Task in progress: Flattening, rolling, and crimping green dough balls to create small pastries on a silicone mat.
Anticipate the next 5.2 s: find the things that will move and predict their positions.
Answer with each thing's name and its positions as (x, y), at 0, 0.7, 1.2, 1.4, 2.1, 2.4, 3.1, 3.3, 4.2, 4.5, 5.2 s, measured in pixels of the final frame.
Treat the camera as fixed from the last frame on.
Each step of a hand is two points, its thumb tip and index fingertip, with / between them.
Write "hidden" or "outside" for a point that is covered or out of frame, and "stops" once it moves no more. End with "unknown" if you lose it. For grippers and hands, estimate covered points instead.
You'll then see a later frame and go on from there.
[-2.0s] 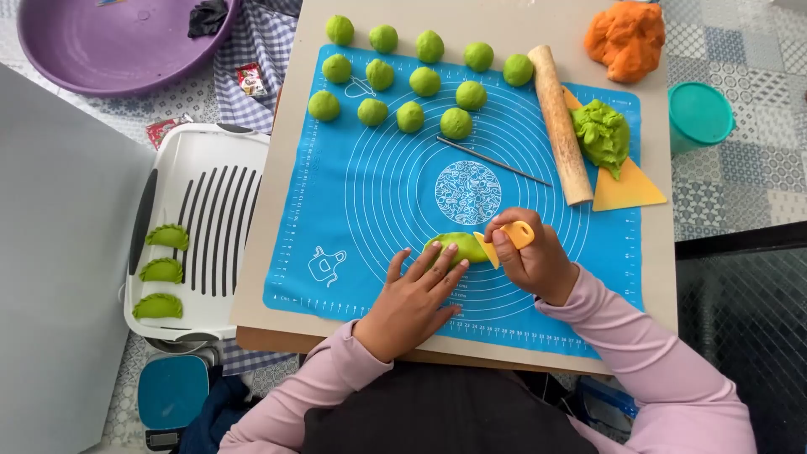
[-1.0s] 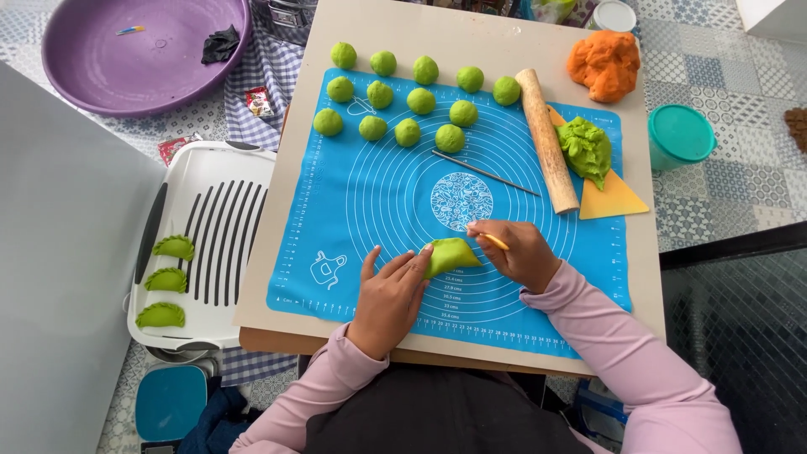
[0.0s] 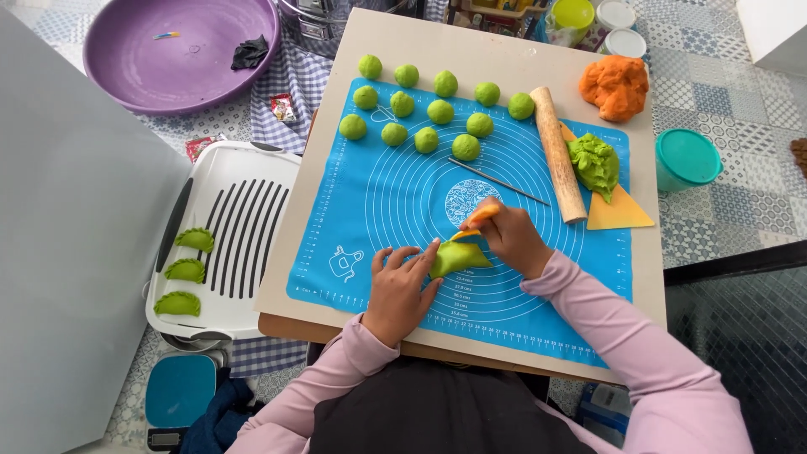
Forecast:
yellow plastic scraper: (474, 223) (457, 236) (447, 217) (443, 226) (438, 238) (445, 232) (441, 254) (440, 256) (490, 190) stops
green dough trimming strip: hidden hidden (432, 231) (432, 231) (432, 231) (432, 231) (432, 231) (432, 231) (432, 231) (432, 231) (442, 214)
left hand: (439, 279)/(439, 242) (437, 278)/(433, 240) (430, 270)/(413, 226) (420, 265)/(404, 223) (422, 267)/(407, 224) (421, 267)/(405, 224) (420, 265)/(405, 225) (420, 266)/(406, 225) (434, 290)/(422, 249) (423, 273)/(428, 260) (432, 220)/(431, 216)
right hand: (470, 217)/(472, 221) (455, 234)/(457, 235) (437, 220)/(442, 211) (435, 235)/(440, 218) (429, 245)/(433, 232) (434, 236)/(441, 223) (430, 268)/(430, 259) (429, 271)/(432, 261) (474, 195)/(498, 155) (457, 208)/(436, 203) (443, 209)/(437, 207)

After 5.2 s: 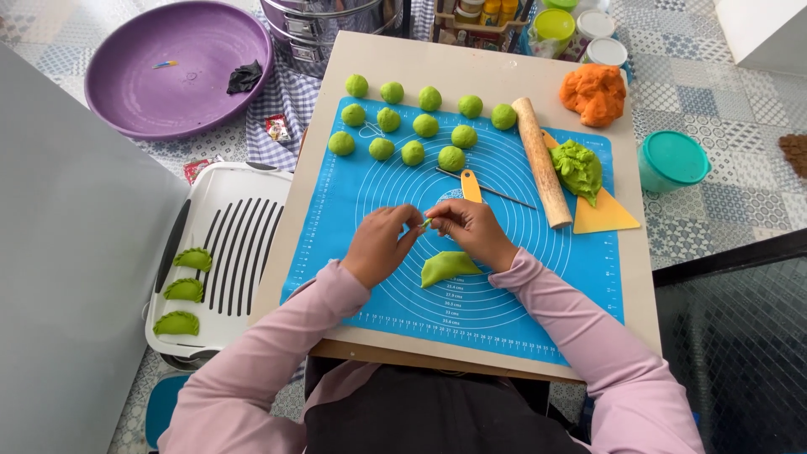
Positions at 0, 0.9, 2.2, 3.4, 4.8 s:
folded green pastry: (449, 267) (449, 267) (442, 273) (494, 234) (494, 244)
green dough trimming strip: (427, 223) (570, 150) hidden hidden hidden
left hand: (421, 229)/(421, 226) (446, 222)/(450, 204) (437, 208)/(439, 190) (449, 237)/(464, 224) (470, 264)/(466, 255)
right hand: (431, 219)/(425, 216) (568, 153)/(575, 149) (439, 251)/(448, 252) (474, 215)/(471, 229) (470, 229)/(458, 202)

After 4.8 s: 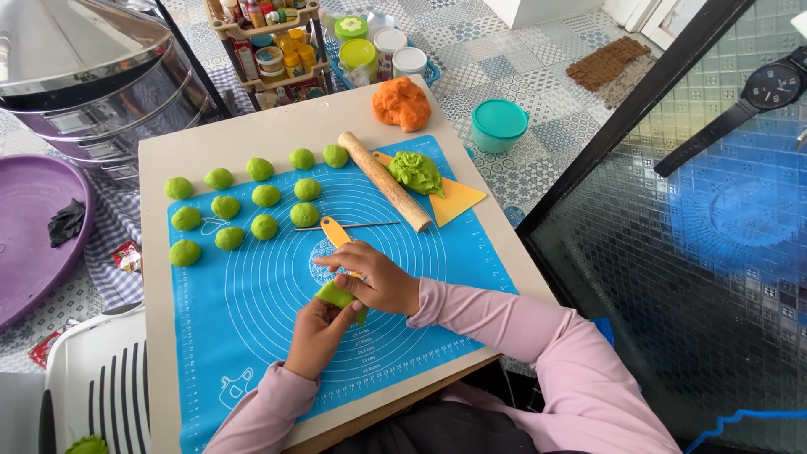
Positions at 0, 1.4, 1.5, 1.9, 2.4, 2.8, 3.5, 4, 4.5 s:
folded green pastry: (340, 298) (350, 305) (343, 299) (341, 301) (339, 311) (335, 298) (338, 292) (325, 287) (326, 285)
left hand: (360, 307)/(356, 299) (366, 310)/(363, 309) (361, 306)/(358, 302) (363, 308)/(361, 306) (364, 313)/(360, 304) (355, 303)/(355, 286) (354, 295)/(351, 286) (334, 284)/(336, 269) (340, 288)/(335, 264)
right hand: (335, 281)/(315, 261) (336, 288)/(314, 266) (335, 282)/(328, 278) (335, 283)/(334, 288) (331, 305)/(332, 306) (335, 286)/(327, 282) (334, 266)/(341, 272) (334, 264)/(335, 272) (337, 257)/(336, 265)

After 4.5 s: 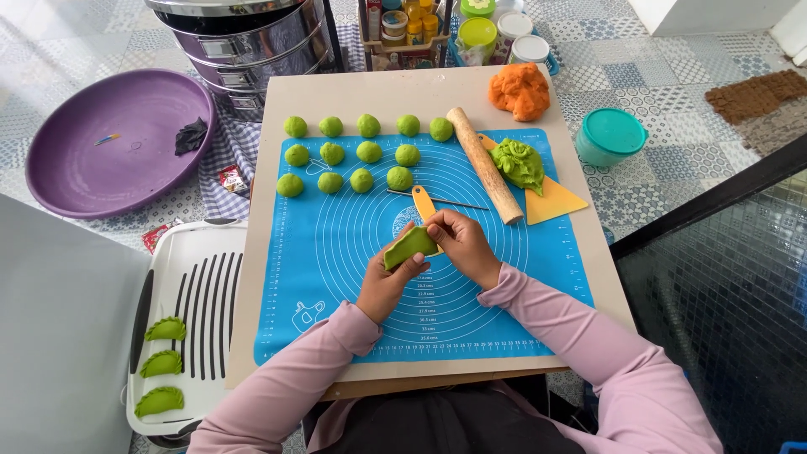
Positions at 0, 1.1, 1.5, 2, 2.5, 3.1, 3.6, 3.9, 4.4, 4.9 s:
left hand: (424, 253)/(423, 230) (421, 255)/(420, 234) (422, 254)/(420, 232) (428, 262)/(414, 226) (429, 263)/(420, 240) (429, 266)/(422, 243) (419, 249)/(419, 239) (414, 246)/(418, 238) (418, 250)/(420, 237) (434, 268)/(426, 242)

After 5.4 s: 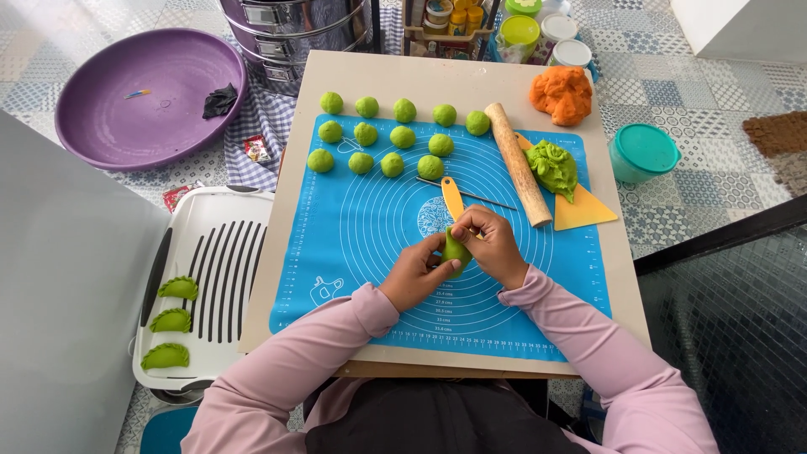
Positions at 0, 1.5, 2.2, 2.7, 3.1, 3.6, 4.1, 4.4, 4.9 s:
left hand: (459, 263)/(459, 243) (463, 278)/(462, 264) (465, 269)/(463, 252) (460, 258)/(459, 247) (457, 256)/(456, 242) (459, 261)/(459, 249) (460, 261)/(461, 251) (458, 254)/(459, 245) (455, 249)/(457, 242)
right hand: (450, 226)/(450, 234) (449, 240)/(437, 223) (446, 239)/(448, 240) (447, 232)/(447, 230) (457, 221)/(445, 218) (448, 228)/(448, 236) (445, 231)/(448, 239) (450, 225)/(451, 229) (457, 219)/(453, 221)

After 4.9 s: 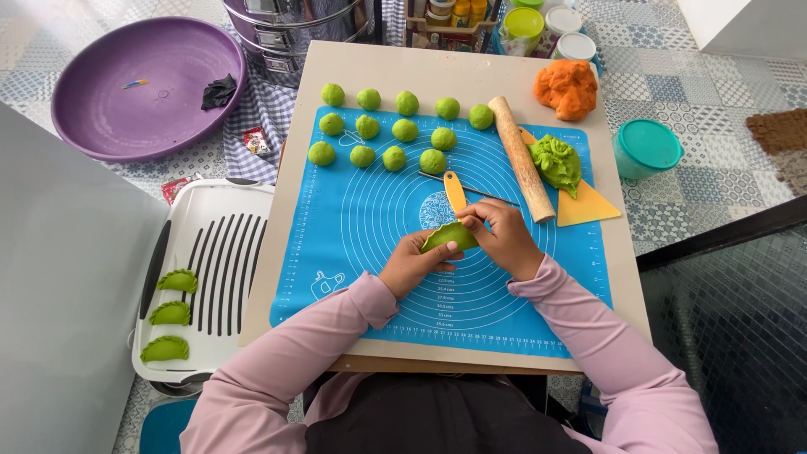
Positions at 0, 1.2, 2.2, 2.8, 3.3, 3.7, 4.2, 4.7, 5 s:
right hand: (460, 214)/(457, 216) (461, 207)/(471, 234) (477, 217)/(464, 213) (468, 216)/(454, 200) (470, 208)/(457, 222) (462, 213)/(464, 232) (457, 217)/(460, 232) (449, 219)/(451, 227) (464, 211)/(458, 224)

